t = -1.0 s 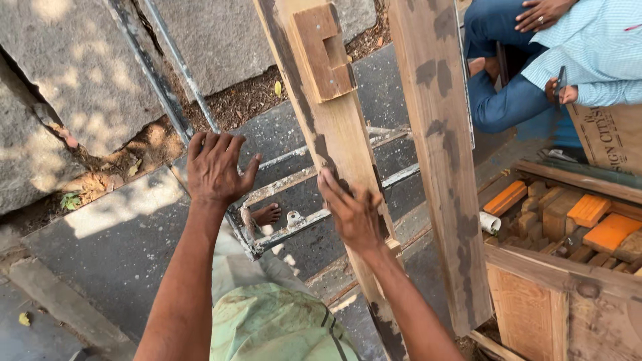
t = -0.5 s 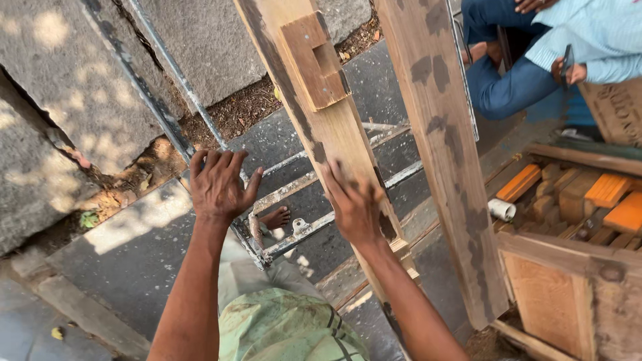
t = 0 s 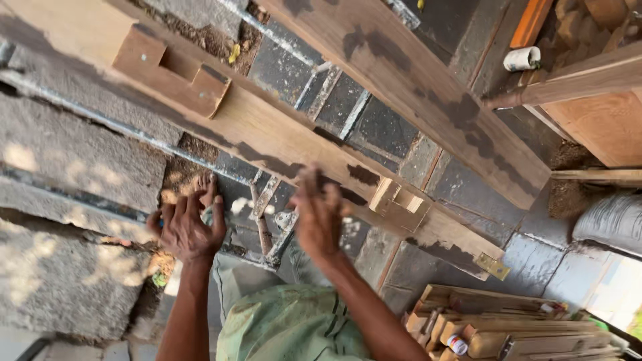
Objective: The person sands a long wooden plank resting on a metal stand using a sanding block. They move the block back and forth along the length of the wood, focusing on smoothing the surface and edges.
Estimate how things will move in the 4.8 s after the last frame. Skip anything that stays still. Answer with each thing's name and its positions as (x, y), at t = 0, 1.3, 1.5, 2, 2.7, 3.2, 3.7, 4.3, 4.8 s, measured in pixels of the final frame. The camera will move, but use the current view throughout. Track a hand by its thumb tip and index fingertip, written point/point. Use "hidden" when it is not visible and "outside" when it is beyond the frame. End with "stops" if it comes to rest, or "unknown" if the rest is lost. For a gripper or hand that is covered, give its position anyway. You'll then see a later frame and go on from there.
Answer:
small piece of sandpaper: (312, 175) (301, 184) (316, 183) (358, 179) (341, 175) (361, 179) (388, 139) (330, 128) (314, 122)
left hand: (216, 194)/(203, 190) (213, 196)/(208, 192) (210, 197)/(205, 194) (208, 202)/(204, 201) (211, 201)/(209, 199) (203, 204)/(202, 205) (171, 164)/(143, 157) (172, 62)/(128, 54) (175, 60)/(130, 48)
right hand: (295, 201)/(302, 170) (278, 217)/(278, 208) (303, 205)/(320, 181) (345, 183)/(369, 169) (317, 190)/(342, 171) (338, 200)/(361, 178) (403, 150)/(398, 140) (313, 127)/(323, 126) (302, 127)/(318, 122)

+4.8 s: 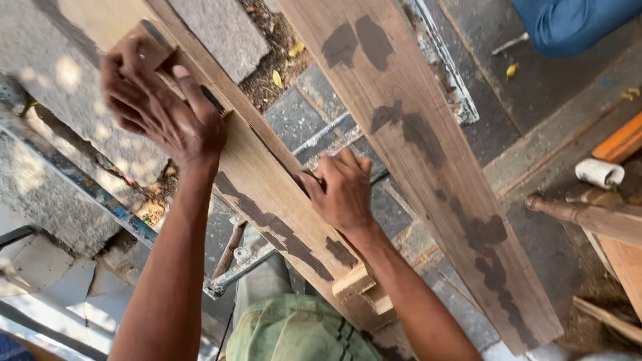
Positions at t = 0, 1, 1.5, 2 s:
small piece of sandpaper: (316, 178) (399, 251) (364, 235) (323, 188)
left hand: (181, 66)/(133, 38) (176, 66)/(131, 41) (173, 81)/(123, 61) (185, 64)/(139, 36)
right hand: (301, 178)/(320, 180) (390, 248)/(404, 254) (353, 230)/(360, 230) (320, 191)/(334, 194)

